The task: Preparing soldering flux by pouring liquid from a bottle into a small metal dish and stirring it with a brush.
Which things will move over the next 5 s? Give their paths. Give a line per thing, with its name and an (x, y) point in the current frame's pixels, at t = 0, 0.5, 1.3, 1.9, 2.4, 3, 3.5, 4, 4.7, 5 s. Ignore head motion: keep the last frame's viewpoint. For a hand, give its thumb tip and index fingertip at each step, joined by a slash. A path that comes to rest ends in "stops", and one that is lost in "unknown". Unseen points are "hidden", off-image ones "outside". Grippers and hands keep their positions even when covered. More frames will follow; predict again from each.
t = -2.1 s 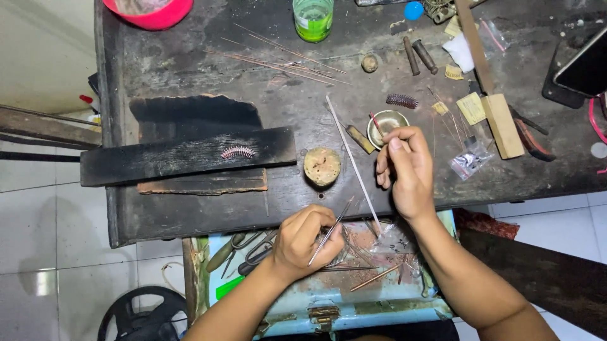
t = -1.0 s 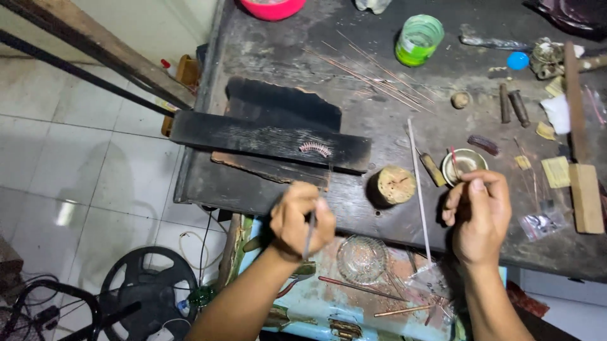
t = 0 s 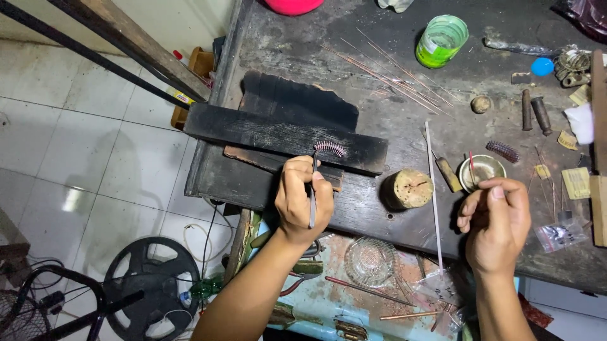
metal tweezers: (313, 189) (313, 189) (315, 189) (283, 177) (313, 192) (320, 188) stops
left hand: (311, 174)/(312, 187) (313, 173)/(312, 183) (315, 174)/(315, 184) (285, 166)/(281, 171) (311, 181)/(319, 168) (317, 176)/(326, 168) stops

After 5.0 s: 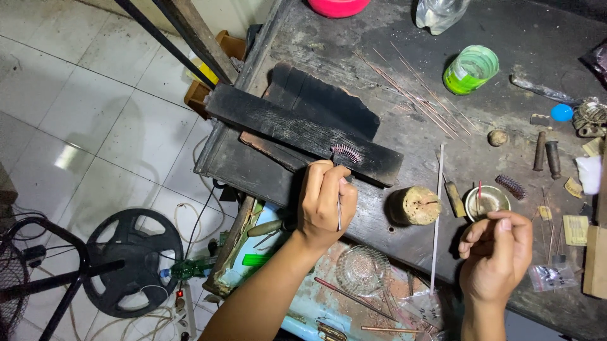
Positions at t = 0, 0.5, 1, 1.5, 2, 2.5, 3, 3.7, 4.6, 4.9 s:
metal tweezers: (338, 192) (297, 174) (301, 164) (301, 164) (302, 165) (302, 165) (303, 165) (325, 207) (402, 267) (359, 256)
left hand: (336, 179)/(346, 173) (311, 161)/(308, 154) (314, 153)/(314, 157) (315, 154)/(316, 155) (316, 155)/(317, 156) (316, 156)/(317, 156) (316, 155)/(317, 156) (338, 196)/(333, 196) (418, 265)/(415, 267) (374, 240)/(364, 243)

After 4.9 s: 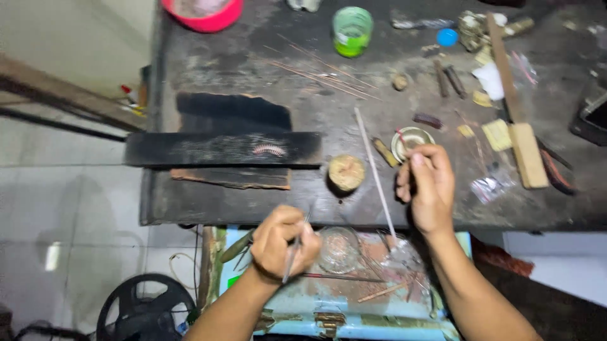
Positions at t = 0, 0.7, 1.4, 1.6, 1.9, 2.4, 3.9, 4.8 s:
metal tweezers: (296, 246) (246, 192) (252, 191) (251, 190) (250, 189) (251, 190) (245, 192) (244, 194)
left hand: (304, 226)/(297, 232) (246, 180)/(245, 174) (249, 174)/(253, 182) (246, 174)/(252, 180) (244, 173)/(250, 180) (245, 174)/(251, 178) (244, 178)/(242, 187) (239, 180)/(241, 191)

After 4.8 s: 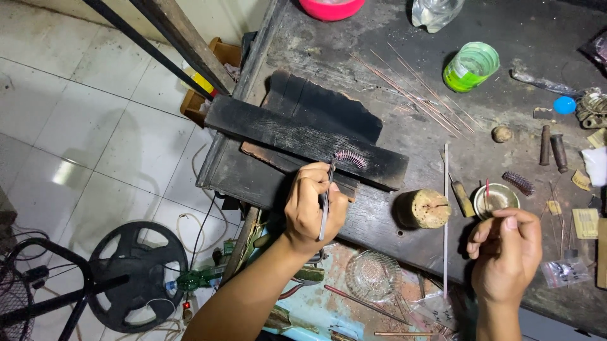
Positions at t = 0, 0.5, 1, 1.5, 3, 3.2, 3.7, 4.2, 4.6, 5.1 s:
metal tweezers: (327, 199) (320, 192) (333, 198) (332, 197) (335, 200) (336, 201) (335, 200) (338, 216) (343, 203) (340, 197)
left hand: (328, 184)/(325, 195) (321, 178)/(317, 189) (335, 184)/(331, 192) (335, 183)/(332, 193) (337, 188)/(334, 198) (337, 188)/(333, 198) (336, 188)/(334, 198) (337, 202)/(337, 214) (339, 195)/(344, 208) (336, 189)/(341, 203)
right hand: (507, 218)/(499, 218) (508, 219)/(499, 218) (508, 219)/(499, 219) (509, 220)/(499, 219) (508, 218)/(499, 217) (508, 217)/(500, 218) (510, 218)/(500, 218) (378, 261)/(367, 222) (347, 231)/(349, 185) (345, 229)/(347, 184)

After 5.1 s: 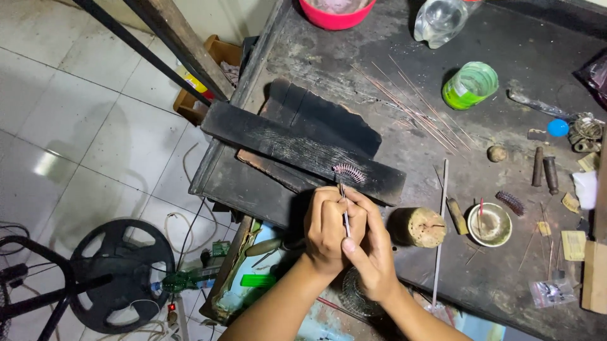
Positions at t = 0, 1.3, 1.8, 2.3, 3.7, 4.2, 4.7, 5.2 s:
metal tweezers: (343, 207) (344, 205) (340, 213) (320, 203) (348, 209) stops
left hand: (339, 198)/(344, 213) (343, 197)/(344, 211) (341, 203)/(339, 213) (318, 188)/(318, 195) (344, 199)/(345, 213) (345, 196)/(346, 206) (347, 196)/(347, 206) (348, 202)/(345, 212)
right hand: (346, 239)/(349, 192) (346, 237)/(349, 191) (347, 251)/(344, 197) (334, 252)/(340, 199) (348, 243)/(352, 196) (354, 244)/(352, 192) (354, 245)/(352, 192) (355, 249)/(351, 195)

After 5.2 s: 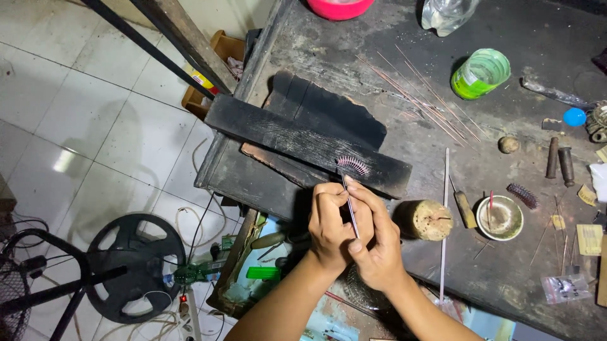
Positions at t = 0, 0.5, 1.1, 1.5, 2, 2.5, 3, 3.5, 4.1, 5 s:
metal tweezers: (349, 204) (349, 202) (349, 202) (350, 202) (350, 202) (349, 203) (352, 210) (312, 230) hidden hidden
small round metal dish: (499, 218) (499, 218) (499, 218) (499, 218) (499, 218) (499, 218) (499, 218) (499, 218) (499, 218) (515, 214)
left hand: (348, 197)/(345, 207) (345, 194)/(345, 207) (347, 194)/(346, 205) (346, 193)/(346, 205) (348, 192)/(347, 203) (346, 192)/(347, 203) (352, 200)/(350, 204) (324, 217)/(327, 207) outside (494, 14)/outside
right hand: (355, 244)/(353, 190) (354, 242)/(353, 189) (353, 241)/(353, 187) (352, 240)/(353, 187) (352, 241)/(354, 187) (350, 240)/(353, 186) (350, 260)/(362, 195) (355, 317)/(358, 291) (500, 296)/(546, 276) (487, 229)/(583, 198)

